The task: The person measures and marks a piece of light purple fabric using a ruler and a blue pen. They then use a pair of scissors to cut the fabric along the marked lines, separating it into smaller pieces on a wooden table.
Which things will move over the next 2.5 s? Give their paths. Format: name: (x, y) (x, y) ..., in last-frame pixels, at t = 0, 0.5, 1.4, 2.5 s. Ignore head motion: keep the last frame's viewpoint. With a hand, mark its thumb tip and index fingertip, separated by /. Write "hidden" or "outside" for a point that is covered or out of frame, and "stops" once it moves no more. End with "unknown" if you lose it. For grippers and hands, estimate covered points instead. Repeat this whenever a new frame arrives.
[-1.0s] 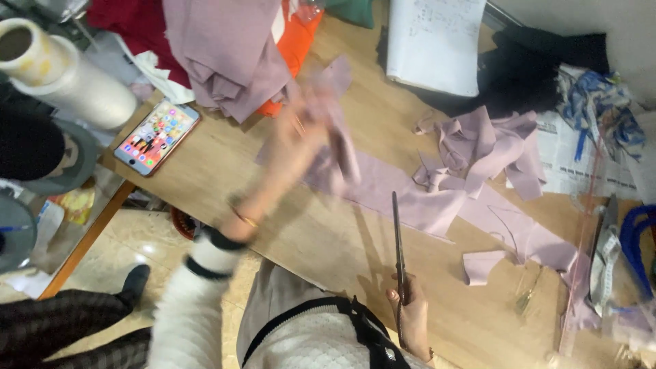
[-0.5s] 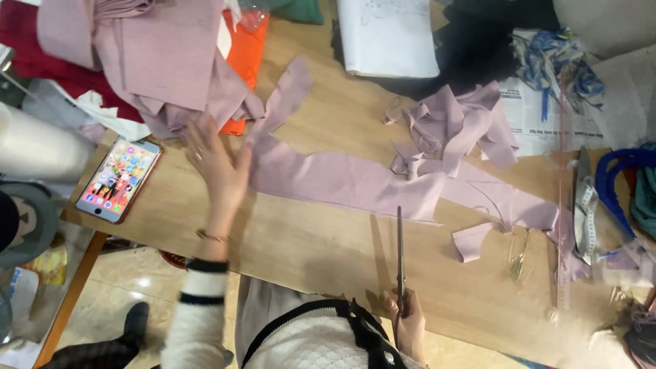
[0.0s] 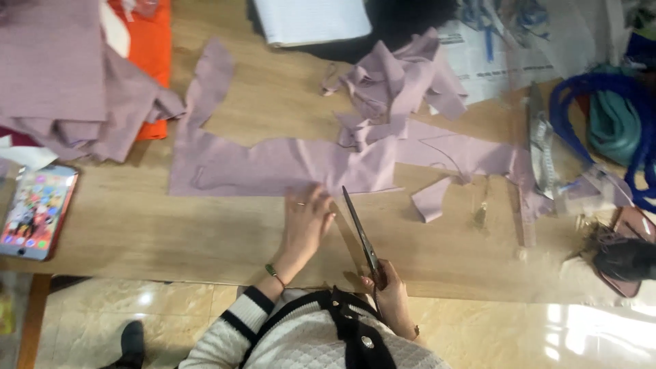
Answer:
large metal scissors: (369, 251) (455, 252) (502, 205) (493, 200)
thin purple fabric trimming: (369, 192) (390, 210) (206, 195) hidden
left hand: (333, 214)/(330, 200) (399, 233)/(404, 223) (213, 202)/(184, 193) (260, 196)/(245, 175)
right hand: (362, 277)/(372, 265) (438, 266)/(444, 264) (490, 217)/(514, 200) (479, 180)/(487, 167)

